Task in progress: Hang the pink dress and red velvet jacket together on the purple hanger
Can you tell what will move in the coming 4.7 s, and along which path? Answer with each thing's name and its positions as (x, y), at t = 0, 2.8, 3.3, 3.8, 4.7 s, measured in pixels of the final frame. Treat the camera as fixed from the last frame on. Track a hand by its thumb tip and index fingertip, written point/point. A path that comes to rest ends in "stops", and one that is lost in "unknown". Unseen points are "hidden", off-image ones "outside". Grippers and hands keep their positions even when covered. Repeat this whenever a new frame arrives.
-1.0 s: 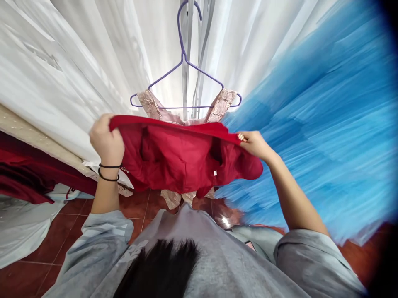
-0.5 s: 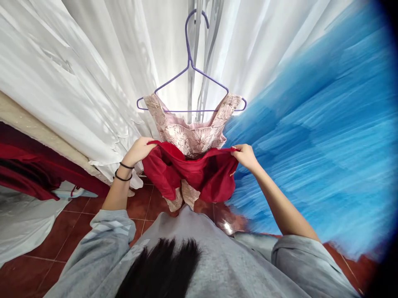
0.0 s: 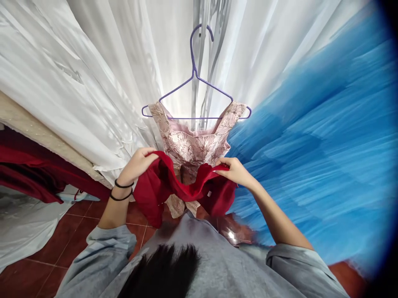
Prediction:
red velvet jacket: (187, 189) (194, 124) (195, 113) (194, 114) (197, 127)
left hand: (159, 156)/(159, 158) (146, 115)/(148, 117) (142, 96)/(137, 101) (163, 125)/(159, 134) (184, 128)/(190, 125)
right hand: (214, 170)/(217, 171) (228, 126)/(230, 123) unknown

